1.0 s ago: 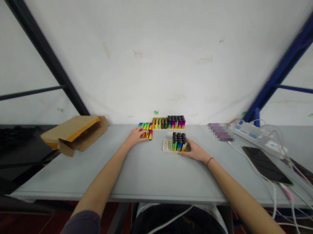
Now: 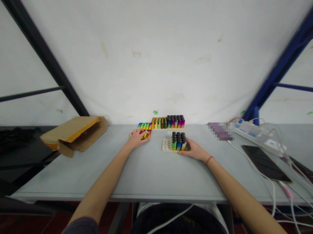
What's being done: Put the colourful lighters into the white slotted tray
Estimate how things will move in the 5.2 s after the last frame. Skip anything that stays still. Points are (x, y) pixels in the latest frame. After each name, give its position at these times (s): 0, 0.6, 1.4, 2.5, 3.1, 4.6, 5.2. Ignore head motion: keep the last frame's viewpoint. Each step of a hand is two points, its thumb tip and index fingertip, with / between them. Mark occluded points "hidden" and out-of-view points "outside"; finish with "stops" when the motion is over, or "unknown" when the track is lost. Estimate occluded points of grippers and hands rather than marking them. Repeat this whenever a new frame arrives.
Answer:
bunch of green-yellow lighters: (174, 141) (174, 140) (171, 139) (145, 145) (142, 147) (140, 145) (140, 145)
left hand: (148, 138)/(149, 133) (178, 150)/(177, 136) (176, 144)/(173, 136) (149, 143)/(143, 137) (139, 143)/(135, 140) (177, 150)/(174, 132) (179, 149)/(179, 140)

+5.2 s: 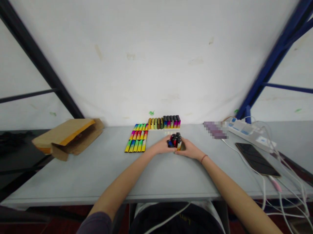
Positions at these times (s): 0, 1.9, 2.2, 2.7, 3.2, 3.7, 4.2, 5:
bunch of blue and pink lighters: (173, 141) (140, 127) stops
left hand: (175, 149)/(175, 140) (142, 126)/(139, 130) (141, 127)/(137, 127) (144, 127)/(139, 126) (141, 133)/(139, 125) (139, 132)/(140, 126) (138, 133)/(139, 126) (137, 127)/(138, 126)

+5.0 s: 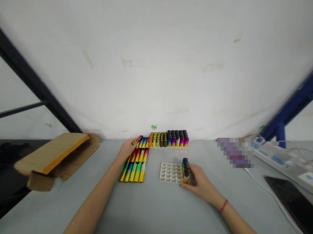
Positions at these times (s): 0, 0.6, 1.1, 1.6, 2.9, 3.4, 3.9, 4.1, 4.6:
bunch of rainbow lighters: (186, 170) (186, 170) (186, 168) (186, 163) hidden (140, 152) (137, 154) (134, 153) (132, 153)
left hand: (137, 142)/(139, 139) (135, 143)/(136, 142) (189, 185)/(186, 158) (190, 173)/(188, 161) unknown
right hand: (182, 184)/(182, 163) (182, 184)/(182, 163) (181, 183)/(184, 155) (182, 177)/(187, 152) (182, 176)/(185, 153) (183, 176)/(185, 154) (183, 176)/(185, 155) (183, 176)/(184, 156) (184, 176)/(183, 161)

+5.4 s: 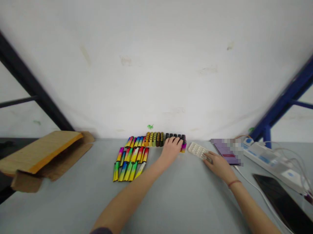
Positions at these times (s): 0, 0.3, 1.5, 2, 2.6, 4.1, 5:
white slotted tray: (200, 151) (184, 144) (173, 143) stops
white tray of black-topped lighters: (176, 143) (181, 157) (179, 159) stops
bunch of multicolour lighters: hidden hidden (167, 158) (165, 156) (167, 155) (138, 141) (134, 145)
left hand: (180, 146)/(182, 142) (187, 166)/(189, 155) (176, 167)/(172, 148) (171, 161)/(168, 148) (170, 159)/(169, 151) (135, 137)/(132, 137) (161, 175)/(162, 169)
right hand: (205, 159)/(202, 154) (193, 152)/(188, 147) (185, 176)/(183, 153) (184, 174)/(183, 154) stops

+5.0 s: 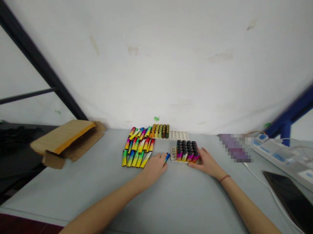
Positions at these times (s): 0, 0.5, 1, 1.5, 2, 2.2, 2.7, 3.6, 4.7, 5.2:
blue-yellow lighter: (167, 158) (146, 130) hidden hidden hidden hidden hidden hidden hidden hidden
bunch of pink, blue and green lighters: (179, 150) (179, 150) (178, 148) (178, 147) (176, 146) (177, 146) (138, 134) (138, 138) (135, 141) (135, 143)
left hand: (165, 164)/(167, 159) (147, 131)/(145, 131) (185, 159)/(183, 142) (180, 156)/(180, 141) (179, 153)/(178, 140) (181, 152)/(179, 140) (143, 140)/(139, 134) (141, 138)/(136, 133) (155, 149)/(156, 143) (114, 154)/(116, 152)

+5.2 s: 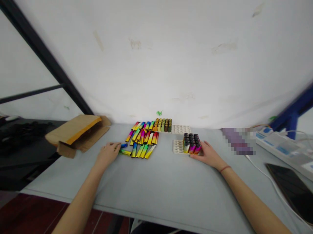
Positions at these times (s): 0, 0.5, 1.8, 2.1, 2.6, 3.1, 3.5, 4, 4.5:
blue-yellow lighter: (123, 146) (120, 138) hidden hidden hidden hidden hidden hidden hidden
green-yellow lighter: (125, 152) (125, 152) (126, 152) (126, 153) (131, 149) stops
left hand: (119, 146)/(121, 145) (120, 142)/(121, 141) (123, 156)/(126, 152) (122, 152)/(129, 149) (136, 160)/(137, 152) (138, 158)/(140, 150) (148, 158)/(150, 151) (192, 152)/(190, 138) (187, 148)/(187, 134)
right hand: (190, 155)/(191, 145) (190, 154)/(192, 148) (155, 159)/(154, 154) (149, 154)/(149, 145) (146, 160)/(150, 151) (148, 158)/(148, 152) (172, 155)/(176, 145) (187, 155)/(191, 136) (187, 154)/(190, 144)

